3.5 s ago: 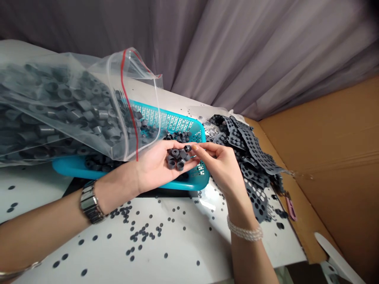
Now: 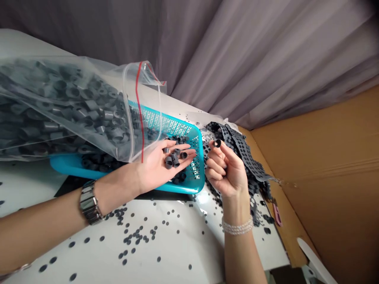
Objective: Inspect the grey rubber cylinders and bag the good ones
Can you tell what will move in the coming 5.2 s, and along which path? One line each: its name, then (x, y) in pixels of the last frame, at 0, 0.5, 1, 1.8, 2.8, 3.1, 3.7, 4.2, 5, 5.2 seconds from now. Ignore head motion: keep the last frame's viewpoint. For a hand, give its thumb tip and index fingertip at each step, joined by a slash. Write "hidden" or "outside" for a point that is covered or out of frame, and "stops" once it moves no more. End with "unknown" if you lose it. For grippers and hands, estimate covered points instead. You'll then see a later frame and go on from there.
right hand: (220, 142)/(216, 146) (201, 146)/(196, 148) (192, 152)/(188, 155) (190, 155)/(190, 156) (166, 68)/(138, 78) (199, 92)/(177, 97) (186, 155)/(182, 148) (186, 158)/(183, 146) (188, 158)/(187, 157) (188, 158)/(186, 164)

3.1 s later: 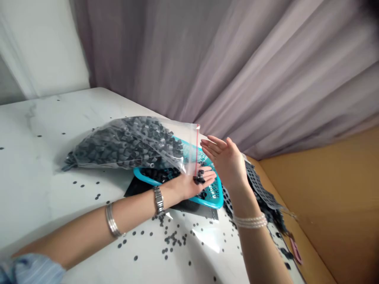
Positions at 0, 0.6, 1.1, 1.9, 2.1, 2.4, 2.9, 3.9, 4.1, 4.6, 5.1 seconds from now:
left hand: (204, 164)/(207, 163) (204, 167)/(207, 164) (207, 170)/(212, 168) (212, 170)/(219, 168) (212, 171)/(218, 167) (211, 171)/(217, 165) (209, 170)/(213, 168) (208, 169)/(212, 169) (207, 169)/(213, 169) (205, 167)/(213, 170) (203, 166)/(211, 168)
right hand: (224, 137)/(210, 138) (212, 176)/(209, 170) (212, 178)/(210, 169) (213, 178)/(213, 177) (214, 178)/(213, 182) (213, 178)/(212, 179) (212, 178)/(208, 173) (213, 179)/(206, 173) (216, 177)/(213, 171) (228, 172)/(227, 171) (220, 174)/(214, 175)

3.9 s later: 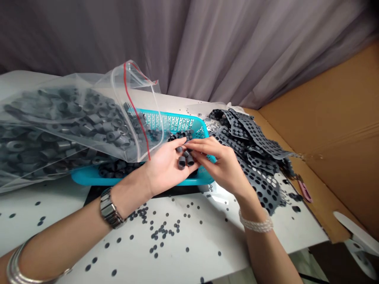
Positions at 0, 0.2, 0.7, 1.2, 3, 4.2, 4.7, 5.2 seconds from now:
left hand: (188, 139)/(191, 138) (187, 139)/(194, 138) (185, 138)/(198, 138) (182, 137)/(195, 137) (193, 143)/(202, 136) (190, 140)/(198, 136) (187, 139)/(195, 133) (189, 136)/(197, 132)
right hand: (196, 151)/(184, 147) (200, 147)/(193, 141) (214, 136)/(213, 135) (202, 142)/(196, 146) (205, 141)/(198, 140) (205, 146)/(205, 153) (208, 147)/(206, 151) (214, 137)/(207, 142)

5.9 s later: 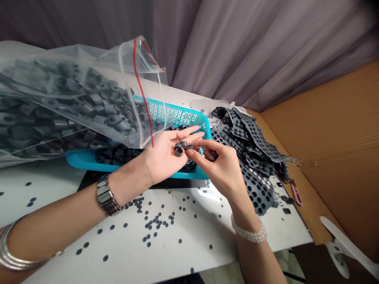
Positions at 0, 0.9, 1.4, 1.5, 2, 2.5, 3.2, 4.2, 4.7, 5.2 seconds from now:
left hand: (191, 135)/(199, 126) (186, 128)/(201, 130) (188, 131)/(205, 131) (187, 130)/(206, 131) (187, 128)/(206, 130) (185, 128)/(202, 131) (182, 128)/(197, 129) (199, 138)/(206, 132) stops
right hand: (190, 150)/(189, 149) (233, 127)/(224, 138) (198, 144)/(191, 139) (193, 150)/(187, 144) (189, 160)/(184, 148) (232, 124)/(221, 132) (195, 144)/(195, 154) (209, 140)/(206, 140) (206, 144)/(202, 143) (202, 146)/(200, 142)

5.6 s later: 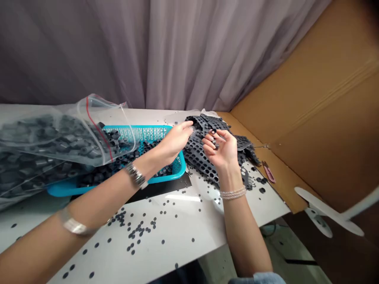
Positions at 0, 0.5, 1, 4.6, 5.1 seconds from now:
clear zip bag of grey cylinders: (56, 144) (56, 144) (56, 144) outside (38, 130)
left hand: (195, 130)/(195, 121) (192, 175)/(203, 167) (134, 216)/(155, 219) outside outside
right hand: (216, 130)/(216, 134) (203, 131)/(202, 128) (138, 100)/(123, 103) (86, 154)/(97, 155) (99, 103)/(95, 115)

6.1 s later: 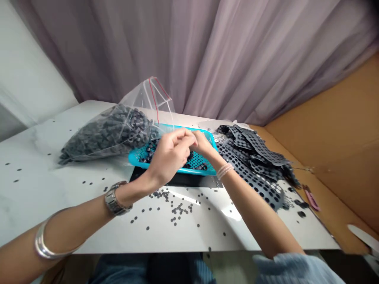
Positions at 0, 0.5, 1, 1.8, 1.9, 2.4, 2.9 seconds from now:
left hand: (194, 137)/(194, 143) (187, 136)/(193, 135) (189, 138)/(193, 135) (191, 140)/(194, 136) (190, 140)/(194, 137) (188, 139)/(191, 136) (186, 139)/(191, 137)
right hand: (183, 143)/(180, 143) (196, 140)/(193, 137) (204, 140)/(198, 134) (203, 143)/(200, 141) (206, 141)/(204, 138) (209, 139)/(208, 137) (208, 141)/(207, 138)

